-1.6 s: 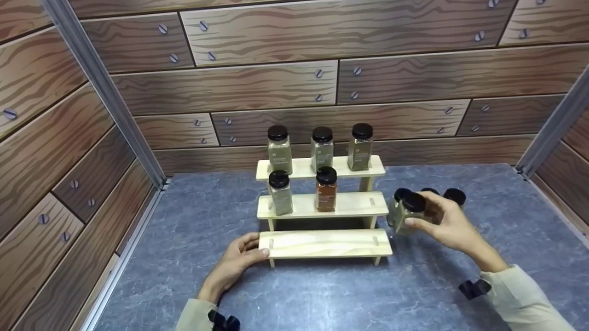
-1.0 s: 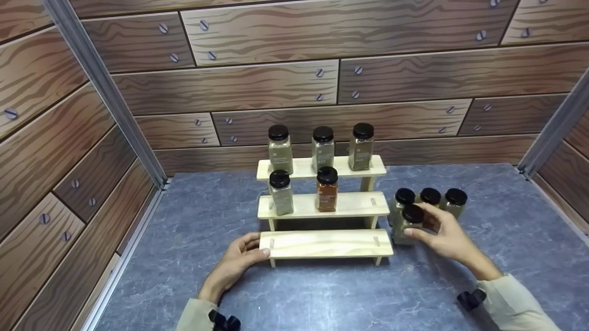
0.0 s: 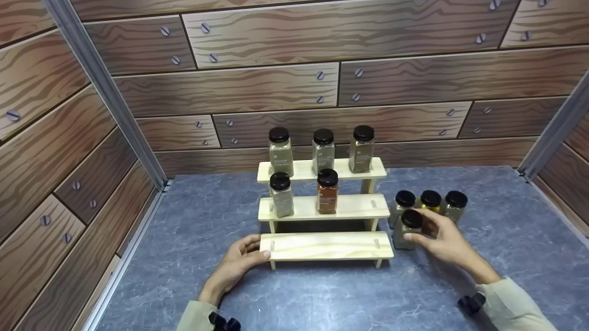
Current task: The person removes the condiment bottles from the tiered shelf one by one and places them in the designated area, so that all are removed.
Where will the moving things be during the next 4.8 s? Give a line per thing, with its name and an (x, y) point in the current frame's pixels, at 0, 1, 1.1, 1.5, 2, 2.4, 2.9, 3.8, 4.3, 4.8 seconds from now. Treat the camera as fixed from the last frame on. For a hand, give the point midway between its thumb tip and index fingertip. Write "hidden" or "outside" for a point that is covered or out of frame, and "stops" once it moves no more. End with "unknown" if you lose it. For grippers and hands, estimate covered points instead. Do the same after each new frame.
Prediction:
red spice bottle with black cap: (327, 193) (327, 193) (327, 193) (327, 193) (327, 193) (327, 193) (327, 193) (328, 192) (339, 189) (359, 190)
right hand: (409, 228) (411, 211) (408, 208) (389, 201) (368, 197) (353, 192) (338, 192) (330, 192) (342, 189) (361, 189)

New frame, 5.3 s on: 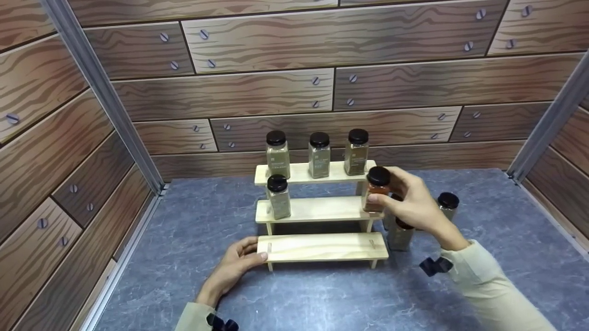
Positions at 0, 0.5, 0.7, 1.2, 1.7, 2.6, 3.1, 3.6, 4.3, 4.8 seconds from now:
red spice bottle with black cap: (375, 190) (395, 193) (402, 195) (418, 198) (429, 204) (432, 218) (429, 225) (427, 229) stops
right hand: (376, 191) (394, 193) (401, 196) (419, 199) (430, 202) (432, 218) (430, 224) (428, 229) (428, 230) (432, 217)

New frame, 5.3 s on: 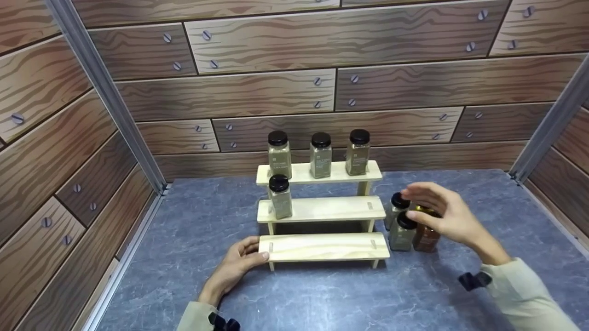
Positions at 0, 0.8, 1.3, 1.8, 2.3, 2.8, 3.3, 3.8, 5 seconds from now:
pale grey spice bottle with black cap: (280, 197) (280, 197) (280, 197) (280, 197) (280, 197) (280, 196) (284, 197) (300, 197) (351, 191)
right hand: (411, 205) (349, 202) (323, 199) (305, 196) (289, 194) (285, 195) (288, 194) (305, 195) (356, 190)

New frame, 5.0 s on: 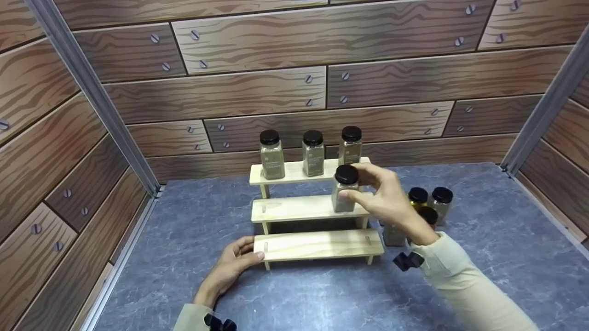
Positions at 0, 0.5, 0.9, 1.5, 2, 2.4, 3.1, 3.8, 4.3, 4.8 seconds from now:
pale grey spice bottle with black cap: (344, 188) (357, 186) (373, 183) (395, 185) (415, 186) (432, 189) (449, 192) (456, 205) (451, 218) (448, 225)
right hand: (349, 187) (362, 184) (378, 182) (399, 183) (421, 184) (437, 187) (455, 190) (463, 204) (457, 216) (453, 223)

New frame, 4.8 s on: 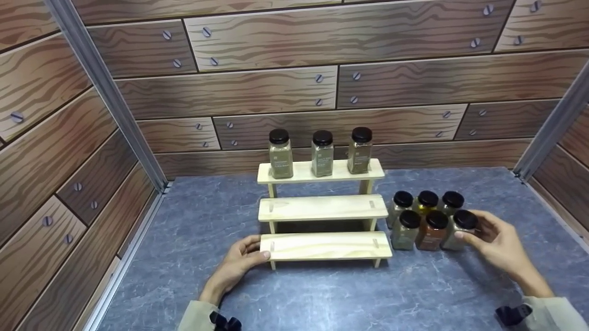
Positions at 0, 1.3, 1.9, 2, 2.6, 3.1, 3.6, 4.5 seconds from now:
right hand: (463, 228) (462, 228) (464, 211) (461, 208) (427, 185) (402, 172) (385, 162) (364, 152)

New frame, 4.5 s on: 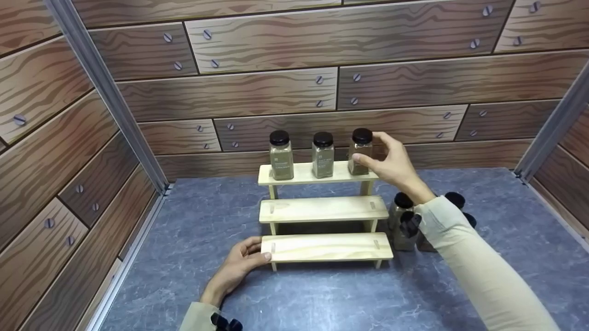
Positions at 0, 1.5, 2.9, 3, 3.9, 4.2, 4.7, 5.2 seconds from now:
brown spice bottle with black cap: (360, 152) (383, 167) (417, 214) (419, 216) (422, 236) (419, 243) (414, 251) (411, 254)
right hand: (365, 153) (387, 170) (425, 212) (426, 215) (427, 237) (426, 244) (421, 251) (418, 254)

